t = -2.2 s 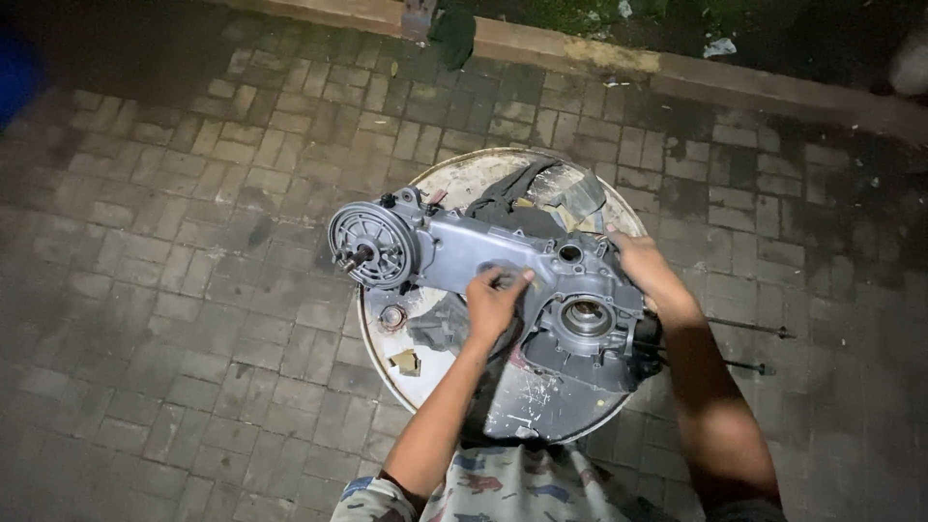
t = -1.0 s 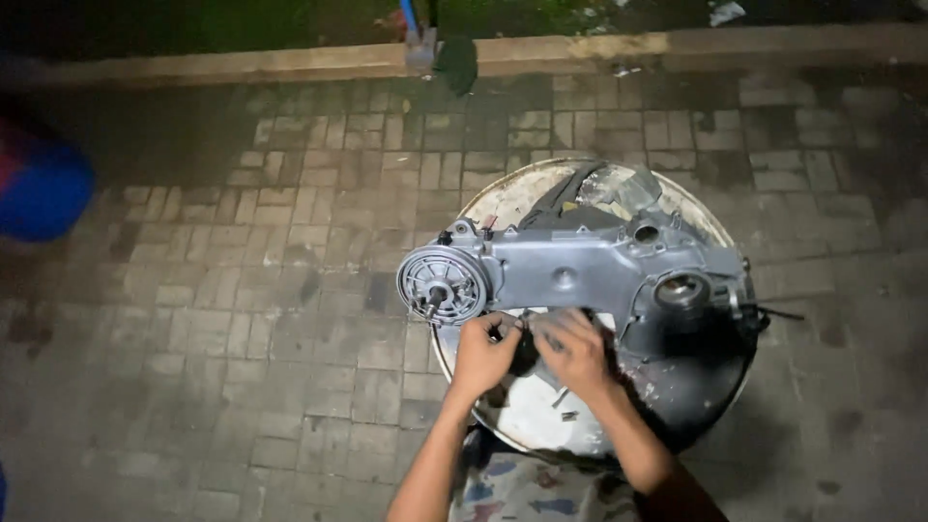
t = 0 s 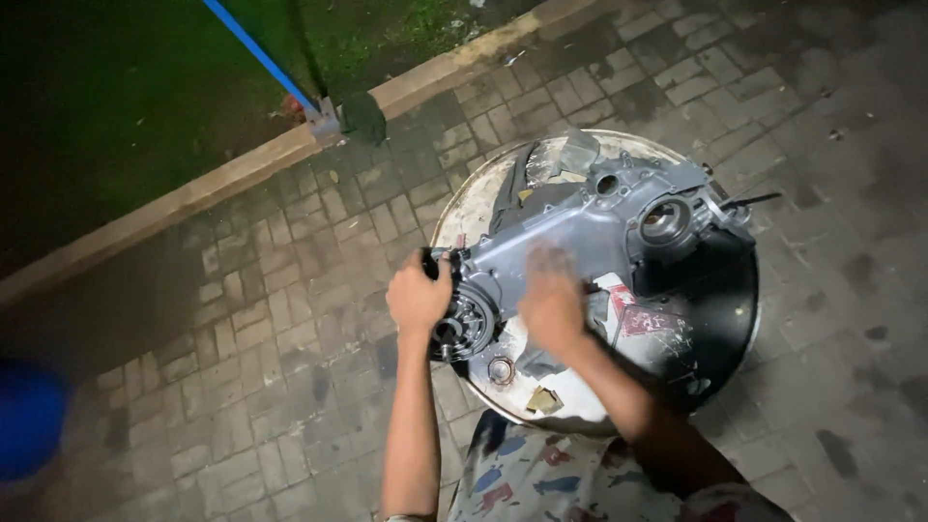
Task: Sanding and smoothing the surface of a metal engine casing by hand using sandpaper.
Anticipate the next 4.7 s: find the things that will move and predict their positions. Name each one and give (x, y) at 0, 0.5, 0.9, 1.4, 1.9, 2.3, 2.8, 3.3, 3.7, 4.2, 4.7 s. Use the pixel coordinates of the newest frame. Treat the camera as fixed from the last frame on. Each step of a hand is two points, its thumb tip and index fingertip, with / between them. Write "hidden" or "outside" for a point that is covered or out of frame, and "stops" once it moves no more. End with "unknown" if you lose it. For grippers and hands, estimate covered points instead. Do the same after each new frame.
left hand: (449, 257)/(425, 256) (444, 257)/(420, 254) (443, 256)/(421, 251) (434, 262)/(421, 253) (433, 266)/(419, 249) stops
right hand: (534, 287)/(536, 250) (542, 284)/(523, 252) (537, 285)/(520, 248) (522, 290)/(498, 262) (541, 290)/(515, 258) (535, 299)/(499, 269) (535, 296)/(493, 272) (523, 291)/(485, 269) (530, 287)/(489, 268) (536, 291)/(496, 272) (562, 289)/(525, 258)

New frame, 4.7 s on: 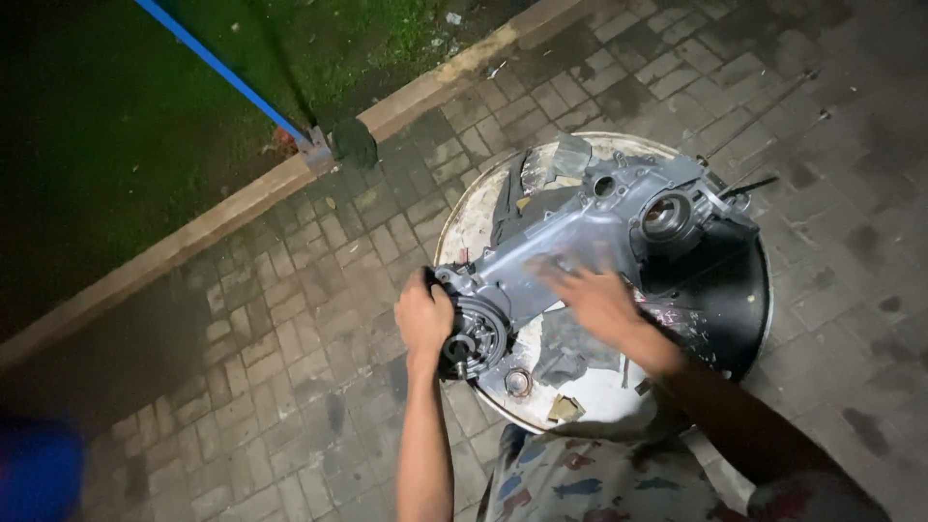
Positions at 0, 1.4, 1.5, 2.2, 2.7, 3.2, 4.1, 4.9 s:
right hand: (568, 296)/(528, 269) (545, 323)/(520, 295) (557, 308)/(534, 277) (548, 340)/(515, 312) (535, 326)/(506, 298) (534, 324)/(507, 291) (556, 309)/(544, 273) (569, 332)/(564, 281)

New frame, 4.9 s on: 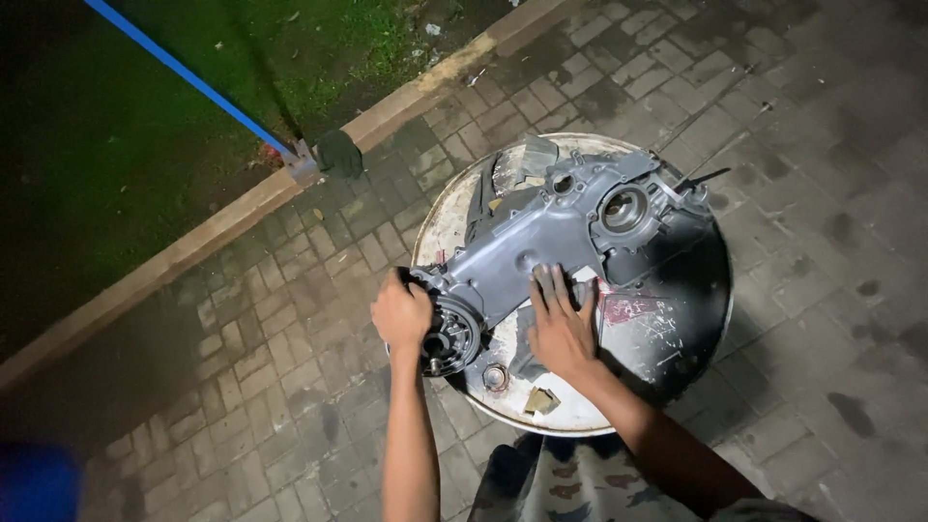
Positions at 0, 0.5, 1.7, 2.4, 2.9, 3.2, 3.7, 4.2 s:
small piece of sandpaper: hidden (528, 259) (526, 258) (523, 264) (525, 264) (527, 260) (524, 262) (560, 236)
right hand: (540, 324)/(533, 276) (555, 292)/(531, 259) (569, 293)/(535, 257) (524, 322)/(520, 265) (517, 284)/(526, 274) (526, 274)/(533, 269) (520, 270)/(521, 272) (548, 234)/(550, 233)

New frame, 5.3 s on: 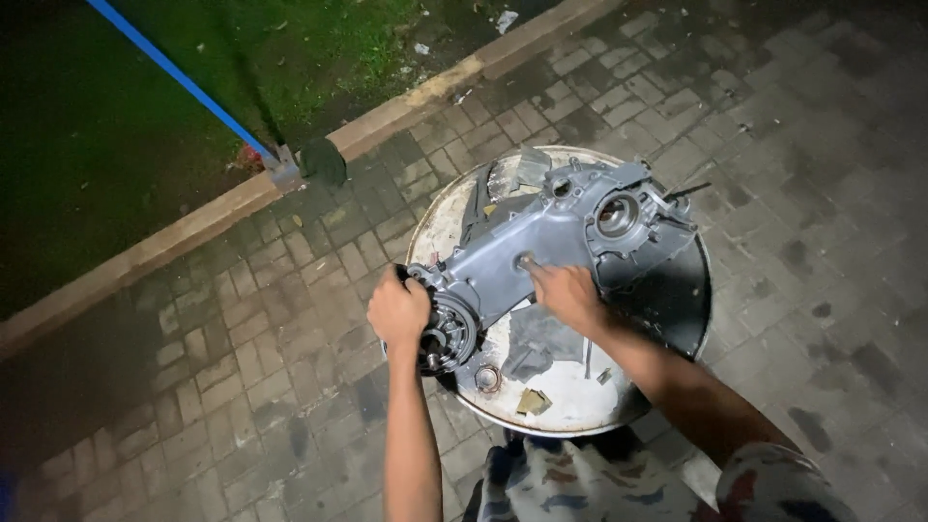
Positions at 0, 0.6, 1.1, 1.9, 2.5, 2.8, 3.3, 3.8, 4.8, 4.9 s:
small piece of sandpaper: (523, 261) (524, 258) (524, 257) (523, 260) (526, 258) (527, 261) (536, 288) (542, 273) (546, 228) (543, 240)
right hand: (534, 270)/(525, 265) (553, 274)/(528, 259) (546, 275)/(527, 263) (520, 263)/(522, 264) (540, 278)/(525, 269) (544, 275)/(529, 267) (551, 300)/(534, 289) (542, 310)/(538, 266) (539, 285)/(545, 233) (535, 294)/(538, 242)

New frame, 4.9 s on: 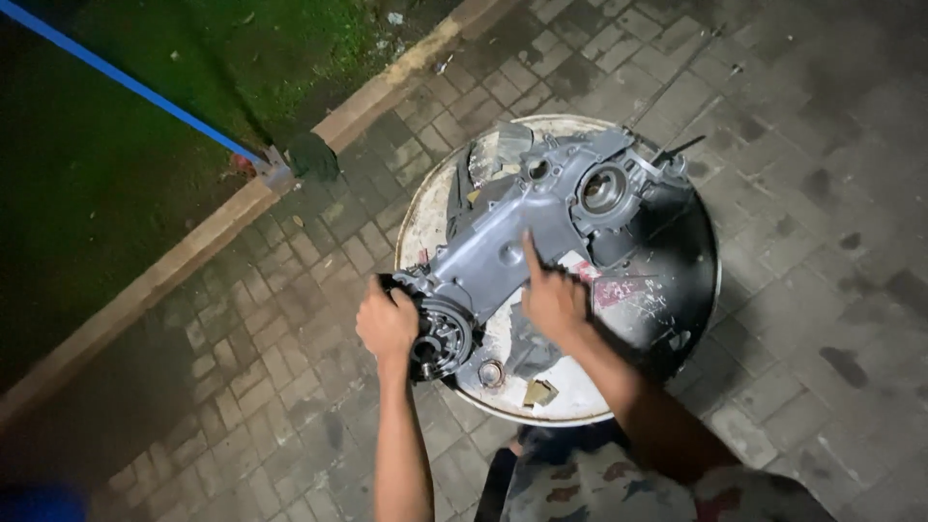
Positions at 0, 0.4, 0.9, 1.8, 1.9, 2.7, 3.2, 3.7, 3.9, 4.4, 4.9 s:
small piece of sandpaper: (526, 235) (528, 256) (519, 249) (527, 242) (521, 221) (521, 218) (527, 248) (529, 217) (546, 254) (552, 223) (560, 242)
small black stick-shaped piece: hidden hidden hidden (370, 283) (368, 301) (399, 256) hidden hidden hidden hidden hidden
left hand: (394, 295)/(375, 281) (393, 296)/(373, 280) (392, 295)/(374, 280) (375, 290)/(357, 274) (367, 338)/(358, 299) (404, 265)/(405, 254) (462, 250)/(441, 253) stops
right hand: (525, 293)/(522, 237) (524, 307)/(524, 254) (526, 301)/(516, 250) (540, 291)/(524, 242) (536, 280)/(522, 224) (534, 274)/(522, 223) (538, 296)/(523, 247) (529, 278)/(524, 224) (545, 300)/(543, 246) (540, 282)/(550, 228) (558, 293)/(560, 241)

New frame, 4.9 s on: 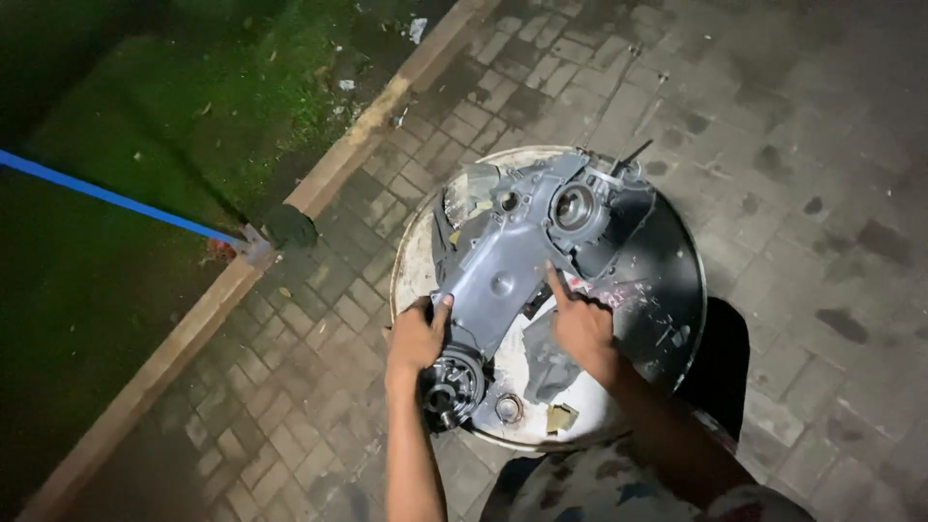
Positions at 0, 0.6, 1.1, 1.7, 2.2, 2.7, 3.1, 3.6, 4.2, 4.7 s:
small piece of sandpaper: (548, 265) (529, 296) (527, 289) (546, 286) (531, 294) (550, 261) (529, 273) (543, 265) (526, 255) (523, 249)
right hand: (557, 315)/(548, 264) (566, 314)/(544, 272) (548, 327)/(532, 299) (565, 323)/(538, 285) (553, 328)/(530, 286) (565, 307)/(543, 271) (551, 318)/(528, 276) (550, 314)/(537, 266) (539, 306)/(526, 260) (532, 303)/(515, 257)

